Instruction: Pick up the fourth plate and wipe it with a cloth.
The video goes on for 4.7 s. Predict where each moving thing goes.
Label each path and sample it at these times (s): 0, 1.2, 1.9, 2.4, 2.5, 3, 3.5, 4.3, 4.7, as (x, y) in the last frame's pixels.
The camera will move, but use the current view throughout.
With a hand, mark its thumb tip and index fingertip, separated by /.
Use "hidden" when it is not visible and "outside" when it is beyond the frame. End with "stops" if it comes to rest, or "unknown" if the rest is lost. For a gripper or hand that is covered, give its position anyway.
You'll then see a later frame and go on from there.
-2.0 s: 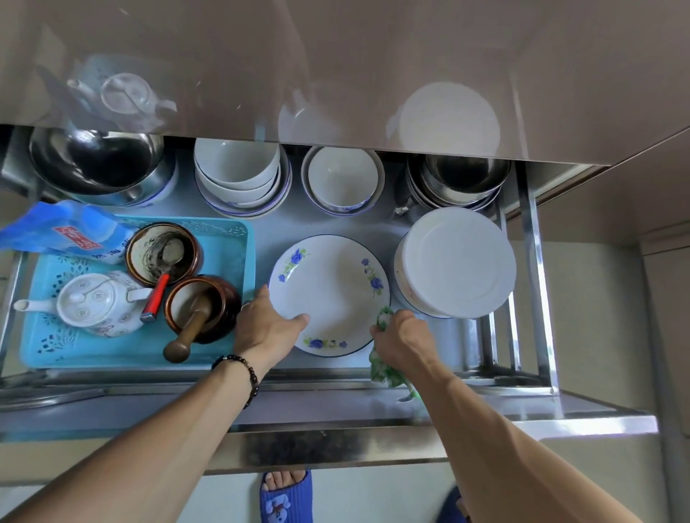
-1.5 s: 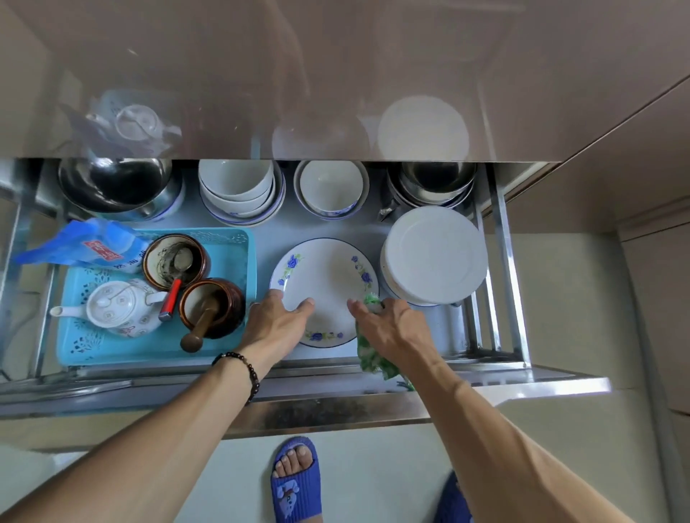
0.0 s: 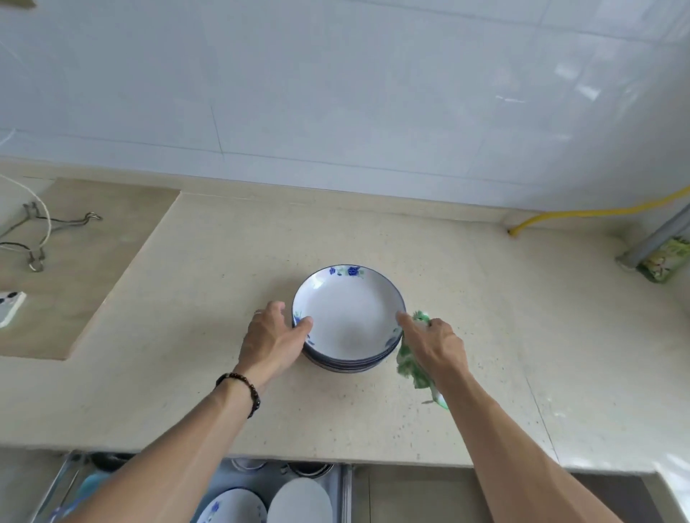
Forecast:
white plate with blue flowers and blue rim: (348, 312) (413, 305) outside outside outside outside outside outside outside
green and white cloth: (414, 358) (481, 362) outside outside outside outside outside outside outside
left hand: (309, 317)/(285, 307) (361, 315)/(355, 282) outside outside outside outside outside outside outside
right hand: (401, 311)/(421, 335) (460, 335)/(473, 332) outside outside outside outside outside outside outside

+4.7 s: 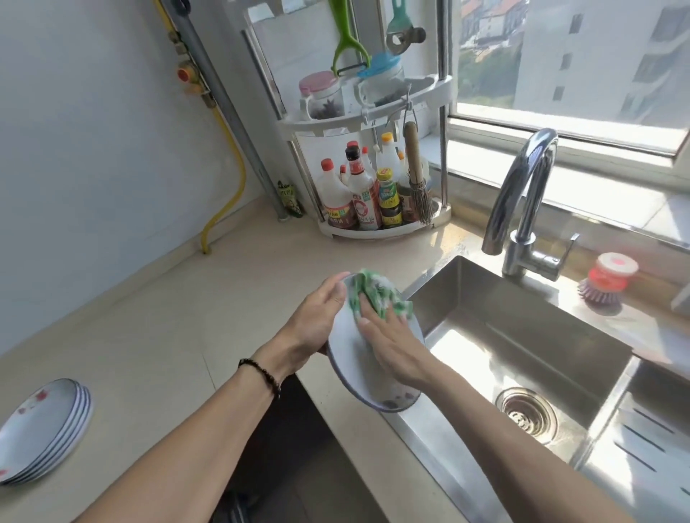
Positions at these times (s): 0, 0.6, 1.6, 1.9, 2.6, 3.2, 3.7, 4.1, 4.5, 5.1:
white plate with blue flowers and blue rim: (370, 344) (382, 314) (341, 289) (340, 291) (336, 292) (335, 300) (338, 307) (344, 280) (330, 297) (328, 290)
green and white cloth: (377, 295) (355, 299) (349, 307) (343, 313) (335, 314) (346, 309) (338, 324) (342, 296) (331, 319) (328, 313)
left hand: (341, 278)/(354, 272) (336, 271)/(345, 260) (304, 257)/(299, 241) (294, 260)/(288, 242) (285, 265)/(283, 249) (286, 266)/(286, 252) (282, 273)/(288, 261) (323, 289)/(302, 268) (275, 282)/(274, 264) (276, 270)/(279, 256)
right hand: (357, 321)/(353, 291) (340, 330)/(333, 292) (323, 345)/(328, 309) (317, 372)/(320, 316) (336, 371)/(328, 317) (347, 369)/(337, 308) (351, 381)/(337, 339) (356, 340)/(343, 326) (332, 380)/(322, 333) (340, 375)/(322, 318)

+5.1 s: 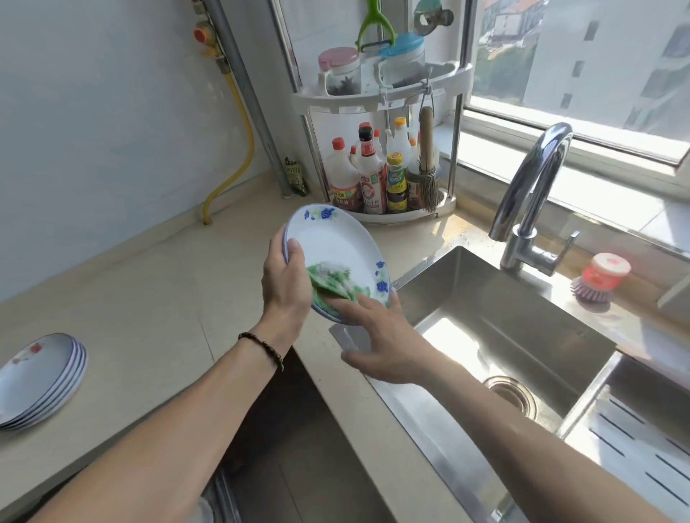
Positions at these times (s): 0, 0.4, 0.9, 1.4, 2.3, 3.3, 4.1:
white plate with blue flowers and blue rim: (336, 263) (330, 266) (342, 272) (342, 272) (333, 263) (323, 271) (324, 260)
green and white cloth: (335, 285) (342, 285) (355, 301) (363, 299) (348, 292) (348, 293) (331, 289)
left hand: (289, 238)/(290, 226) (280, 237)/(283, 224) (295, 238)/(304, 230) (293, 239)/(303, 228) (283, 244)/(292, 232) (274, 243)/(287, 238) (296, 267)/(294, 255)
right hand: (342, 344)/(329, 289) (334, 334)/(329, 285) (318, 360)/(327, 282) (348, 347)/(345, 280) (320, 332)/(327, 281) (347, 326)/(332, 278) (350, 312)/(332, 293)

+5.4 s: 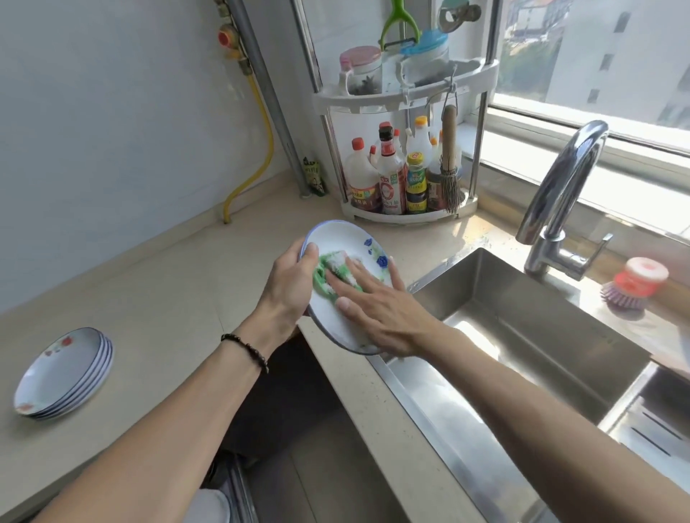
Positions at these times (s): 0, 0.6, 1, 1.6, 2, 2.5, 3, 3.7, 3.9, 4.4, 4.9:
white plate with blue flowers and blue rim: (347, 286) (348, 287) (343, 282) (351, 279) (373, 287) (368, 339) (367, 325) (356, 321) (362, 313) (384, 323) (371, 310)
green and white cloth: (334, 274) (366, 290) (360, 307) (381, 301) (383, 304) (384, 267) (390, 254) (375, 249) (390, 247) (439, 302) (406, 262)
left hand: (311, 244)/(333, 244) (301, 243)/(313, 231) (294, 247)/(298, 234) (303, 245)/(312, 235) (375, 345)/(361, 306) (377, 324)/(372, 302) (381, 312)/(372, 290) (385, 315)/(374, 286) (385, 306)/(373, 279) (397, 331)/(393, 289) (386, 308)/(379, 274)
right hand: (341, 296)/(325, 264) (370, 310)/(350, 286) (357, 329)/(345, 307) (382, 339)/(367, 303) (395, 317)/(390, 312) (378, 293)/(374, 260) (397, 253)/(370, 243) (379, 258)/(356, 248) (391, 246)/(368, 239) (431, 257)/(426, 277) (409, 230)/(378, 241)

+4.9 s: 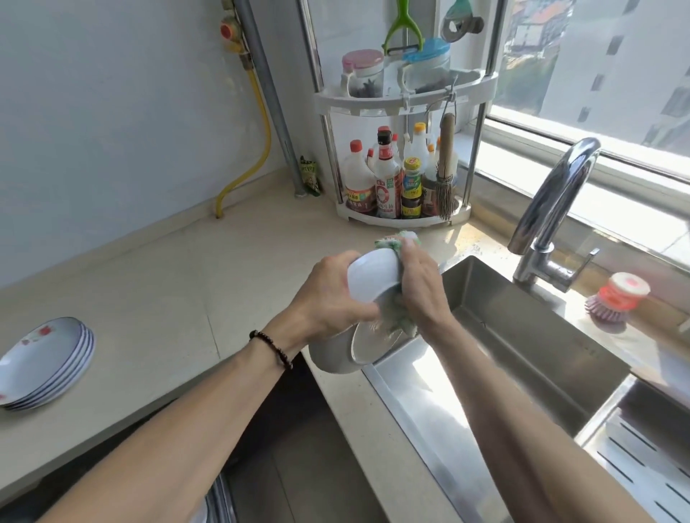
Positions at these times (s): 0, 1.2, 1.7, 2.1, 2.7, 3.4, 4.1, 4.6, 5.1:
white plate with blue flowers and blue rim: (362, 312) (342, 298) (344, 295) (361, 288) (343, 296) (341, 292) (346, 305) (350, 294) (357, 291)
green and white cloth: (399, 265) (380, 232) (382, 237) (408, 312) (380, 234) (371, 223) (365, 228) (382, 225) (406, 277)
left hand: (378, 311)/(372, 276) (372, 296)/(369, 258) (370, 289)/(355, 261) (367, 292)/(361, 252) (365, 289)/(355, 258) (374, 282)/(362, 250) (377, 298)/(372, 257) (379, 286)/(365, 251) (370, 296)/(366, 256)
right hand: (404, 234)/(373, 244) (378, 239)/(356, 235) (386, 227)/(359, 215) (416, 258)/(402, 272) (382, 228)/(359, 216) (369, 238)/(351, 209) (373, 229)/(348, 243) (386, 232)/(357, 208) (412, 231)/(383, 247)

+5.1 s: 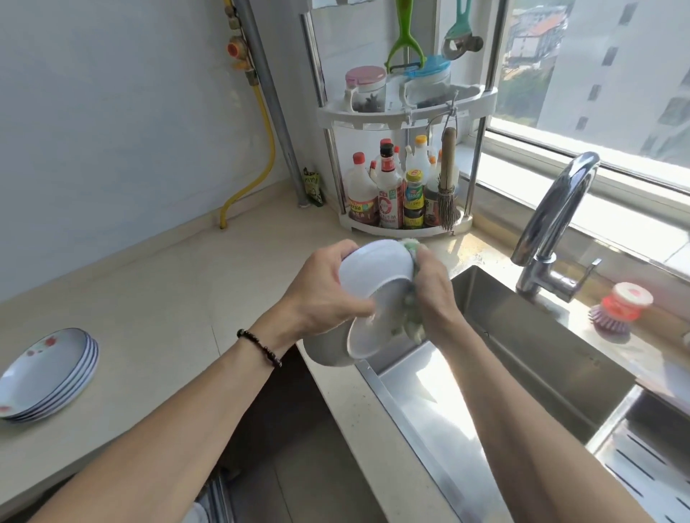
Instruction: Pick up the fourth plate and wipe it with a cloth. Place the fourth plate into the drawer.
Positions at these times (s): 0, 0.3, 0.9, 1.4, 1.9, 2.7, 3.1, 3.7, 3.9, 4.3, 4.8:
white plate with blue flowers and blue rim: (363, 303) (365, 329) (345, 310) (367, 308) (365, 322) (361, 298) (343, 274) (332, 263) (331, 283) (271, 357) outside
green and white cloth: (411, 289) (414, 269) (386, 261) (426, 286) (397, 256) (382, 253) (370, 260) (366, 276) (383, 299) (290, 301) (61, 517)
left hand: (376, 308)/(372, 269) (381, 323)/(380, 286) (368, 306)/(362, 272) (367, 310)/(359, 272) (388, 316)/(385, 276) (380, 283)/(358, 254) (350, 258)/(329, 244) (332, 250)/(305, 242) (329, 274)/(307, 250) (279, 345)/(263, 313) outside
right hand: (416, 243)/(388, 259) (411, 251)/(409, 274) (390, 247)/(363, 238) (424, 255)/(416, 276) (402, 254)/(376, 259) (386, 257)/(387, 232) (365, 265)/(355, 251) (353, 288)/(351, 259) (396, 261)/(359, 275) (289, 268)/(265, 268) (8, 481)/(24, 458)

